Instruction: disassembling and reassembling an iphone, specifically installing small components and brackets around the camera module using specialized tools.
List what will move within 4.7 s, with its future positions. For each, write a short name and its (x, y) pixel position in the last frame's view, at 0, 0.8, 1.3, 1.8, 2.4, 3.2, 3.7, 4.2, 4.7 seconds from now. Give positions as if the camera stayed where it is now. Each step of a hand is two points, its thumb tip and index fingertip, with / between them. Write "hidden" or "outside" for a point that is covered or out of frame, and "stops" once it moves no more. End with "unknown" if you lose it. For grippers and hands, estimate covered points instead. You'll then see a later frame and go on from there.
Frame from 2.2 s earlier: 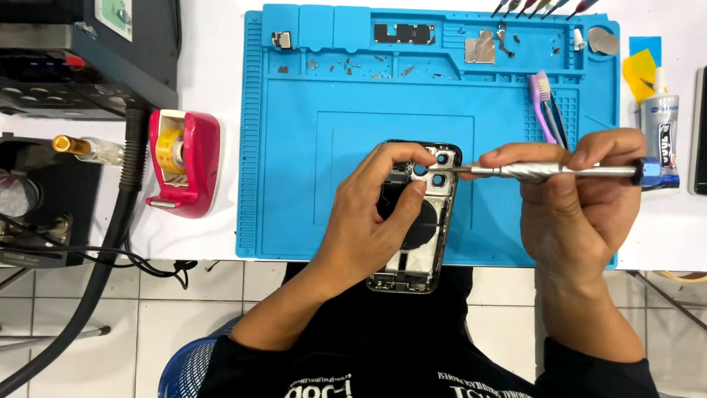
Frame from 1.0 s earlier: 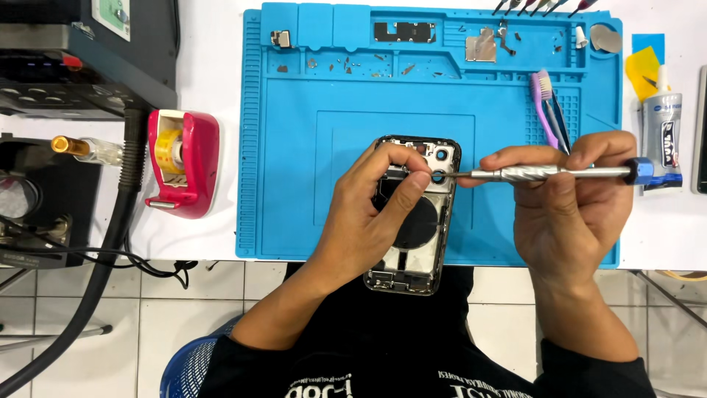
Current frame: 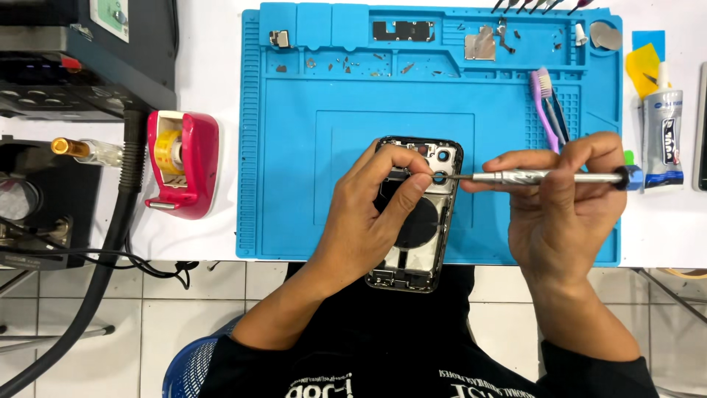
silver precision screwdriver with blue cap: (538, 177) (545, 181) (553, 189) (552, 190) (549, 191) (573, 188) (558, 214) (544, 215) (595, 223)
left hand: (424, 176)/(425, 179) (424, 177)/(426, 180) (430, 181)/(429, 183) (431, 181)/(430, 185) (431, 182)/(429, 185) (419, 187)/(432, 165) (417, 178)/(431, 160) stops
right hand: (563, 170)/(565, 167) (562, 180)/(573, 173) (570, 189)/(581, 184) (560, 193)/(579, 185) (553, 194)/(574, 186) (590, 191)/(599, 181) (581, 224)/(583, 205) (555, 229)/(566, 219) (625, 247)/(619, 220)

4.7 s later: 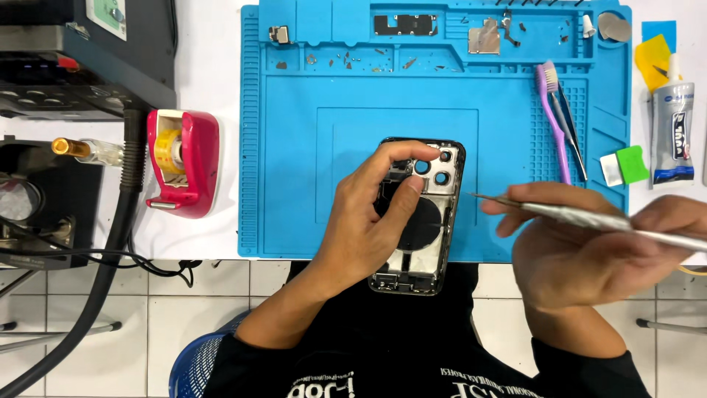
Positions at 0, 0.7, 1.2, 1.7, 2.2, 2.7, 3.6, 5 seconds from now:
opened black iPhone housing: (418, 216) (419, 217) (427, 219) (431, 223) (433, 225) (431, 224) (423, 212) (419, 208)
silver precision screwdriver with blue cap: (602, 222) (557, 184) (557, 232) (519, 253) (524, 262) (534, 258) (530, 276) (503, 271)
left hand: (418, 175)/(434, 156) (420, 175)/(433, 153) (425, 178)/(438, 156) (430, 189)/(445, 164) (423, 207)/(448, 168) (427, 202)/(437, 163) (425, 199)/(415, 143) (424, 197)/(417, 143)
right hand: (634, 247)/(626, 219) (576, 184)/(586, 172) (559, 243)/(580, 220) (501, 283)/(543, 254) (509, 306)/(537, 263) (525, 291)/(555, 261) (511, 295)/(523, 258) (461, 260)/(476, 241)

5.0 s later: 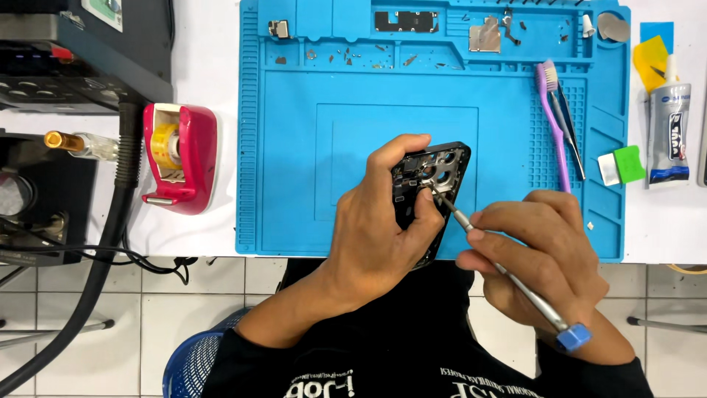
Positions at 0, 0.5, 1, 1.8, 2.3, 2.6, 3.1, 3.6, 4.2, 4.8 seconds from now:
opened black iPhone housing: (421, 206) (419, 206) (430, 225) (426, 221) (426, 220) (425, 220) (423, 220) (421, 218) (419, 211) (423, 213)
silver precision screwdriver with blue cap: (505, 269) (499, 271) (590, 208) (584, 207) (581, 207) (579, 209) (567, 192) (570, 192) (570, 198) (579, 203)
left hand: (425, 194)/(419, 139) (423, 194)/(417, 135) (431, 205)/(464, 179) (425, 198)/(446, 202) (444, 204)/(448, 196) (447, 201)/(447, 197) (446, 207)/(442, 205) (446, 204)/(443, 202) stops
right hand: (463, 258)/(478, 239) (462, 263)/(478, 246) (572, 220)/(552, 195) (585, 214)/(563, 190) (581, 213)/(561, 192) (571, 215)/(553, 193) (565, 194)/(540, 185) (562, 190)/(542, 183) (559, 203)/(540, 189) (568, 206)/(550, 194)

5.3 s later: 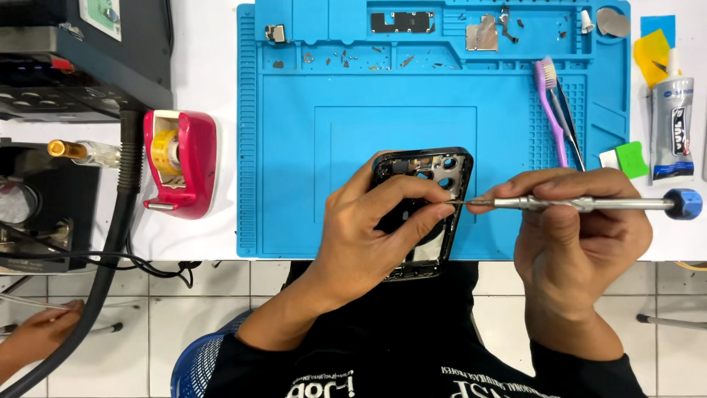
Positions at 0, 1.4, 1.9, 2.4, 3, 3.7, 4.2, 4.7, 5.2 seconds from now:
opened black iPhone housing: (420, 214) (416, 210) (418, 210) (416, 206) (411, 203) (409, 204) (405, 200) stops
silver precision screwdriver with blue cap: (574, 203) (532, 278) (530, 278) (522, 280) (508, 272) (513, 263) (511, 251) stops
left hand: (449, 209)/(445, 196) (422, 192)/(445, 177) (424, 194)/(448, 178) (422, 194)/(447, 178) (417, 189)/(440, 172) (412, 190)/(436, 172) (408, 184)/(432, 169) stops
right hand: (560, 211)/(543, 194) (495, 281)/(500, 251) (492, 280)/(499, 251) (481, 279)/(493, 251) (471, 255)/(485, 251) (467, 267)/(550, 283) (490, 259)/(542, 266) (495, 280)/(530, 272) (490, 260)/(525, 242)

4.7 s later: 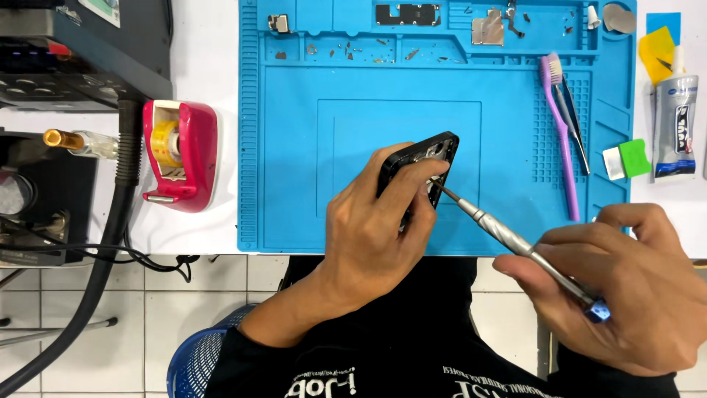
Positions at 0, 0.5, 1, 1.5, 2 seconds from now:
right hand: (501, 275)/(536, 268) (498, 254)/(534, 236) (495, 253)/(532, 235) (488, 254)/(531, 226) (490, 244)/(528, 233)

